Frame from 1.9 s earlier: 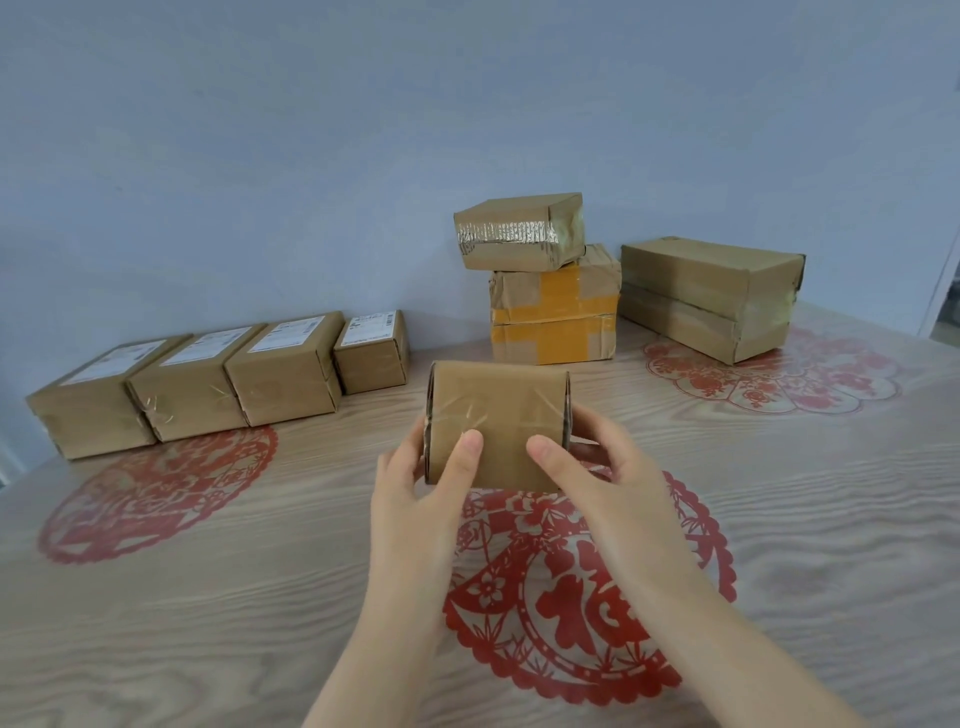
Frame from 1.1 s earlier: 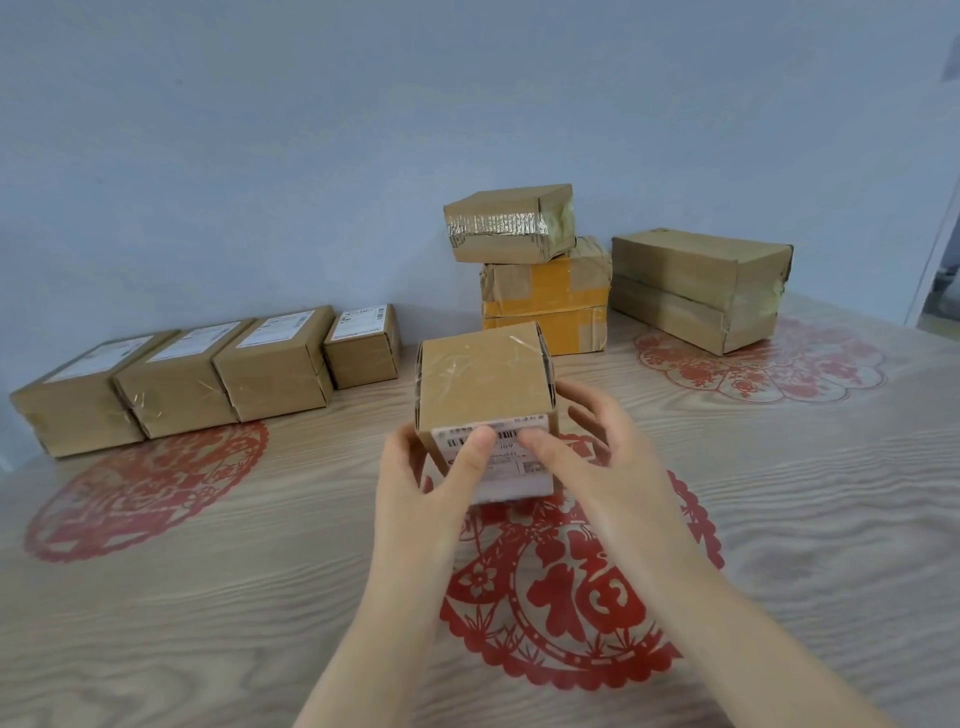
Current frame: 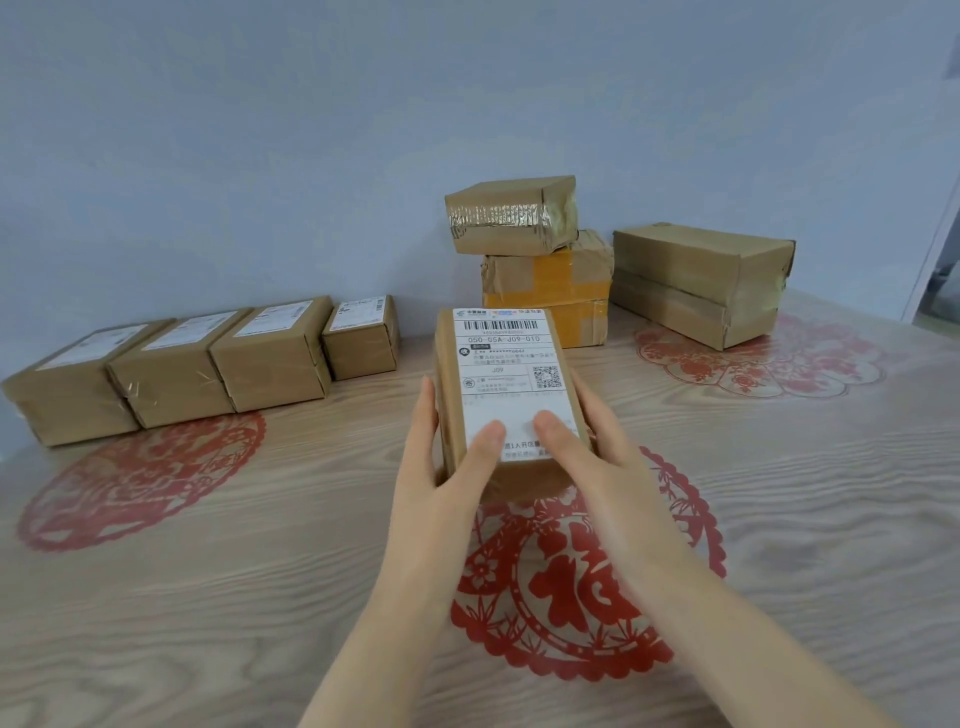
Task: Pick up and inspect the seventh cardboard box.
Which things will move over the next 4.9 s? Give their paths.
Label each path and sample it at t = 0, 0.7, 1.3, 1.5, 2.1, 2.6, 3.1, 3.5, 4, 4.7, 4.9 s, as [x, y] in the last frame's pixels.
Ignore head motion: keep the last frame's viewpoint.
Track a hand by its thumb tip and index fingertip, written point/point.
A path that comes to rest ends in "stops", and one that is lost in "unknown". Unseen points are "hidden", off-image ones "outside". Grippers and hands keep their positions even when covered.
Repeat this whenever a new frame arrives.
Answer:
small cardboard box with white shipping label: [509, 399] [495, 395] [498, 393] [512, 379] [505, 410] [505, 428] [502, 405] [505, 410] [502, 413] [501, 410] [504, 397]
left hand: [511, 427]/[445, 355] [489, 422]/[454, 371] [491, 420]/[453, 369] [498, 421]/[451, 369] [493, 418]/[453, 400] [493, 436]/[461, 397] [482, 421]/[455, 372] [493, 416]/[461, 384] [494, 417]/[469, 383] [495, 407]/[441, 373] [502, 417]/[444, 369]
right hand: [527, 421]/[535, 362] [522, 430]/[544, 353] [528, 423]/[560, 351] [533, 418]/[546, 359] [518, 414]/[547, 381] [553, 408]/[550, 394] [542, 421]/[546, 356] [529, 420]/[544, 352] [534, 414]/[543, 353] [522, 429]/[543, 370] [514, 427]/[536, 386]

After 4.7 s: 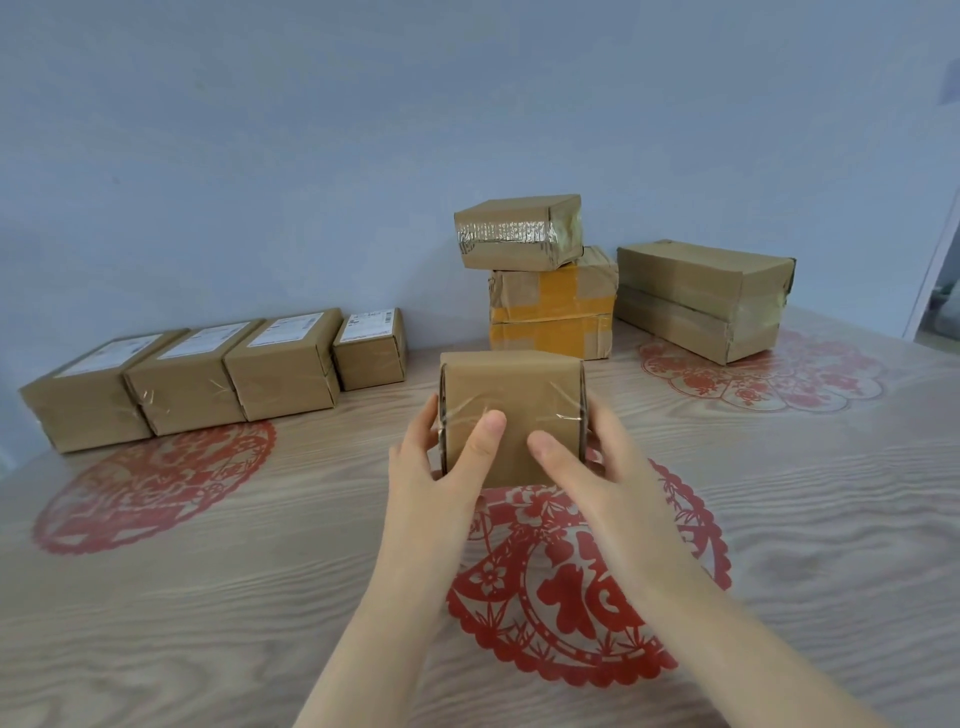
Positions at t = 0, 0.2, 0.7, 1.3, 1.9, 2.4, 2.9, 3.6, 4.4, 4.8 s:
small cardboard box with white shipping label: [511, 419] [514, 406] [518, 389] [532, 432] [513, 391] [502, 391] [509, 391] [516, 390] [499, 397] [514, 396]
left hand: [507, 415]/[451, 383] [514, 424]/[454, 379] [530, 415]/[489, 402] [515, 430]/[474, 401] [491, 421]/[463, 379] [484, 402]/[461, 372] [521, 428]/[464, 364] [518, 433]/[465, 369] [503, 429]/[461, 372] [522, 441]/[468, 380]
right hand: [531, 437]/[552, 381] [523, 435]/[545, 396] [542, 422]/[569, 345] [590, 389]/[573, 384] [531, 422]/[550, 350] [519, 444]/[551, 346] [525, 434]/[549, 350] [543, 432]/[561, 347] [520, 451]/[546, 396] [534, 425]/[559, 365]

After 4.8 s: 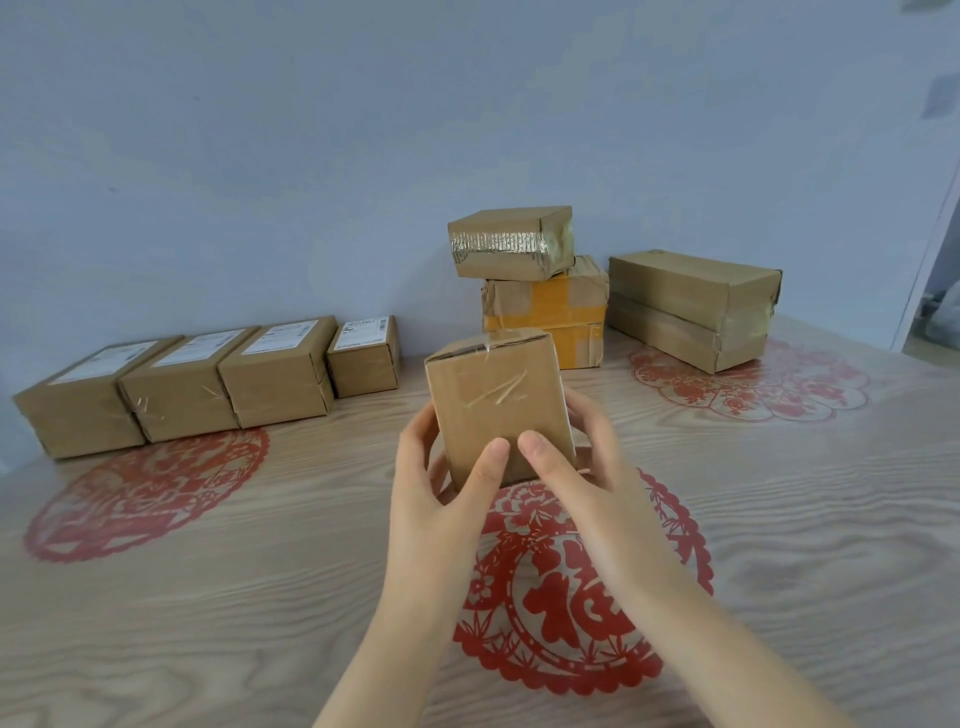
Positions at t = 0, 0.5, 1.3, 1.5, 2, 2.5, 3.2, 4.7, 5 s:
small cardboard box with white shipping label: [499, 408] [493, 386] [508, 428] [502, 423] [528, 427] [504, 420] [484, 402] [508, 397] [511, 399]
left hand: [506, 454]/[456, 392] [494, 434]/[449, 369] [505, 452]/[457, 392] [499, 447]/[451, 399] [519, 475]/[467, 379] [510, 458]/[454, 369] [500, 447]/[448, 374] [495, 446]/[451, 374] [512, 459]/[466, 382]
right hand: [518, 438]/[544, 378] [504, 450]/[513, 386] [525, 437]/[548, 403] [528, 442]/[543, 386] [553, 435]/[560, 381] [526, 454]/[536, 370] [502, 459]/[547, 357] [514, 444]/[546, 379] [538, 442]/[546, 378]

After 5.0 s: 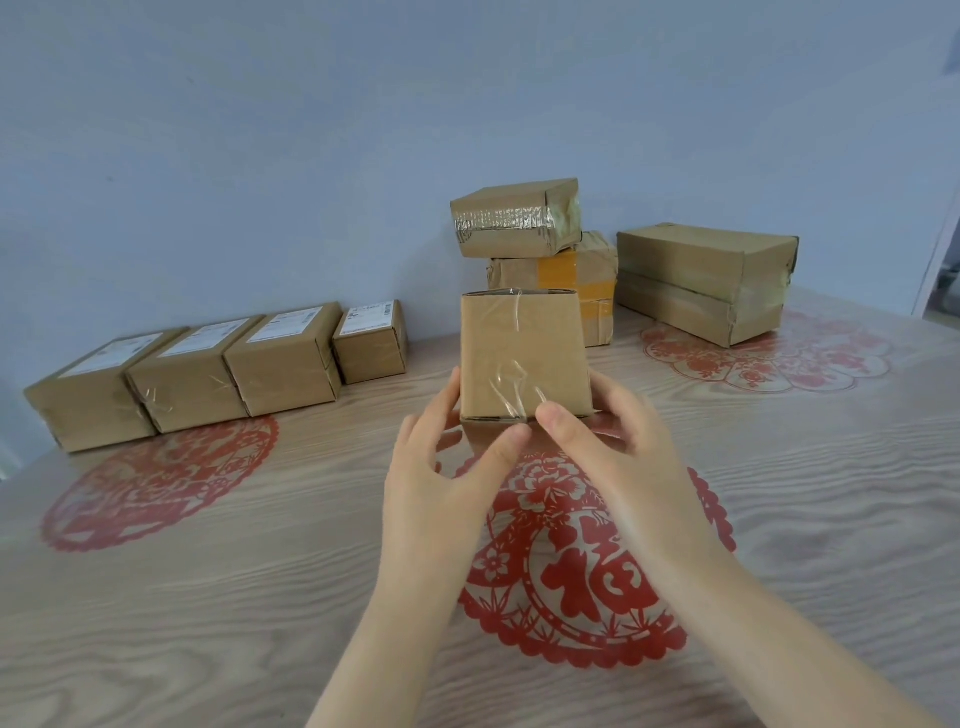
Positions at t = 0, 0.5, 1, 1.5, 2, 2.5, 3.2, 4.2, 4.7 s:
small cardboard box with white shipping label: [523, 371] [509, 420] [522, 414] [511, 386] [509, 379] [512, 379] [499, 387] [451, 147] [404, 203]
left hand: [527, 431]/[475, 356] [520, 432]/[473, 377] [518, 407]/[471, 362] [508, 423]/[472, 351] [497, 412]/[456, 342] [530, 423]/[451, 347] [490, 388]/[454, 394] [401, 178]/[400, 181] [355, 186]/[379, 221]
right hand: [553, 412]/[558, 350] [552, 414]/[546, 406] [541, 408]/[561, 349] [541, 418]/[567, 320] [557, 395]/[559, 353] [544, 428]/[571, 355] [540, 416]/[556, 384] [488, 159]/[475, 152] [432, 213]/[433, 220]

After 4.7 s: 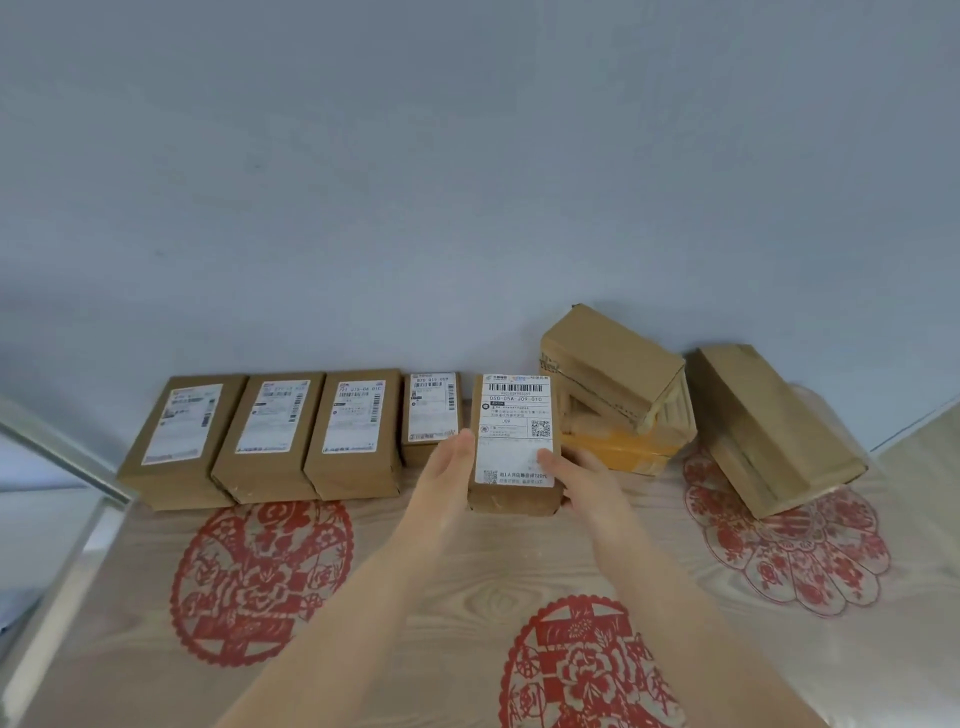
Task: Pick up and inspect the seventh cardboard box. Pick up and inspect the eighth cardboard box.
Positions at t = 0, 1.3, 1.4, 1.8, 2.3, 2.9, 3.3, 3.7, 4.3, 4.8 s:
small cardboard box with white shipping label: [514, 441] [490, 419] [491, 416] [487, 409] stops
oblong cardboard box with shiny crinkled tape: [610, 368] [610, 368] [610, 368] [610, 368] [605, 365] [620, 380] [527, 545] [574, 717] outside outside
left hand: [470, 427]/[483, 434] [468, 388]/[473, 407] [470, 381]/[471, 398] [522, 364]/[525, 381] [587, 380]/[585, 400] [609, 407]/[582, 387] [560, 630]/[492, 541] outside/[519, 692] outside outside
right hand: [541, 455]/[538, 451] [512, 380]/[519, 404] [512, 377]/[515, 392] [596, 296]/[579, 309] [648, 341]/[639, 357] [654, 415]/[657, 402] [567, 630]/[585, 580] outside outside outside/[717, 703]

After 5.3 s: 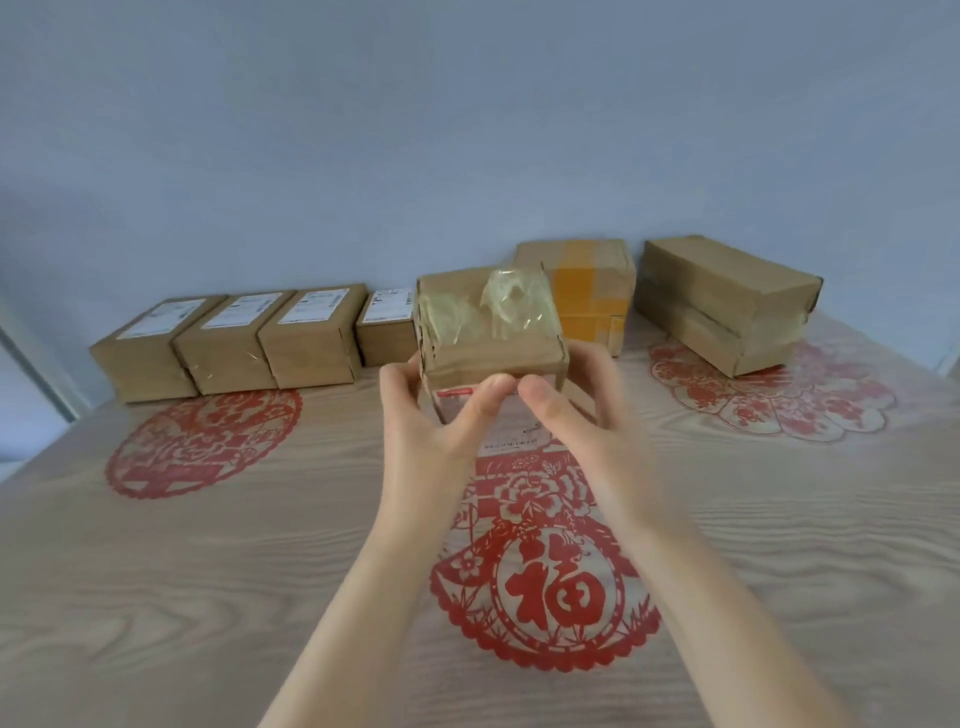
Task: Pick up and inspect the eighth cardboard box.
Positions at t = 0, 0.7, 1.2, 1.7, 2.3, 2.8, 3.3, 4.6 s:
oblong cardboard box with shiny crinkled tape: [492, 354] [517, 425] [537, 420] [523, 405] [514, 419] [495, 423] [528, 403] [497, 443]
left hand: [517, 389]/[456, 360] [526, 426]/[483, 379] [543, 442]/[494, 385] [519, 450]/[464, 376] [520, 447]/[488, 384] [502, 434]/[502, 412] [527, 454]/[472, 362] [477, 427]/[455, 375]
right hand: [520, 384]/[529, 341] [537, 432]/[561, 361] [554, 425]/[574, 390] [532, 435]/[559, 360] [537, 450]/[558, 361] [518, 442]/[547, 365] [545, 431]/[548, 379] [513, 461]/[534, 374]

